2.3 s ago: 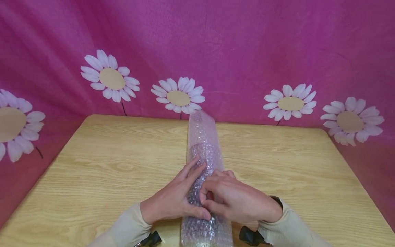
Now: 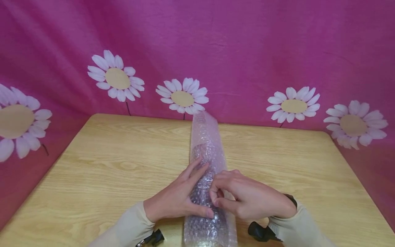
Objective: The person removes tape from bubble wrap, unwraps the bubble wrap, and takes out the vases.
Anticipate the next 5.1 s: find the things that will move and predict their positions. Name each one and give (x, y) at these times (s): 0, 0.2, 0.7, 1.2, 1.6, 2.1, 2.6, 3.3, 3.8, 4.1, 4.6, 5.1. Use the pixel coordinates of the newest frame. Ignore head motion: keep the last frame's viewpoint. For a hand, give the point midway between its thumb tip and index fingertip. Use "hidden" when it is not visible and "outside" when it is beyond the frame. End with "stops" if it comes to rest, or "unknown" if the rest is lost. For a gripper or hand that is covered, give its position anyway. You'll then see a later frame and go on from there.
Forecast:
right hand: (217, 200) (219, 198) (223, 197) (227, 200) (230, 202) (234, 203) (237, 202) (237, 203) (235, 205) (234, 205) (233, 202) (232, 199)

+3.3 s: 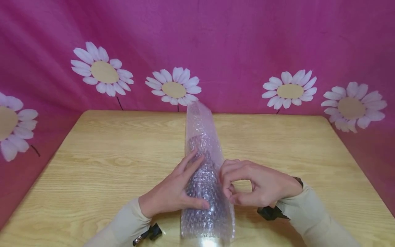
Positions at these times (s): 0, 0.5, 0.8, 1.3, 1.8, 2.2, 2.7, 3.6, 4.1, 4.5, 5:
right hand: (231, 196) (229, 198) (228, 197) (227, 195) (226, 192) (217, 169) (206, 155) (204, 146) stops

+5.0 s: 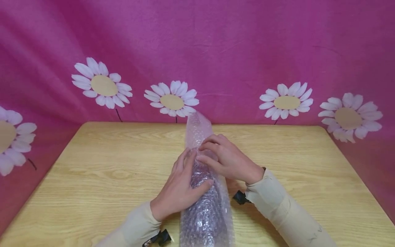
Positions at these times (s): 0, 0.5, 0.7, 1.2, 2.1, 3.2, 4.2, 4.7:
right hand: (201, 154) (203, 152) (204, 152) (202, 152) (204, 148) (208, 148) stops

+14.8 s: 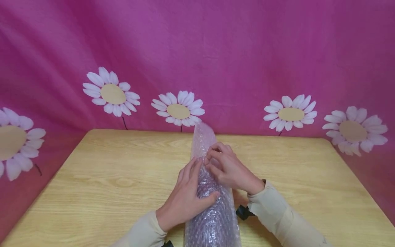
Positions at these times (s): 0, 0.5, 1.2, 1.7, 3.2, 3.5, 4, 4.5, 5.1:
bubble wrap rolled around a vase: (209, 193) (210, 194) (210, 194) (211, 195) (214, 192) (215, 192) stops
right hand: (208, 164) (209, 165) (209, 163) (212, 160) (219, 162) (223, 164) (226, 162) (231, 161) (231, 163)

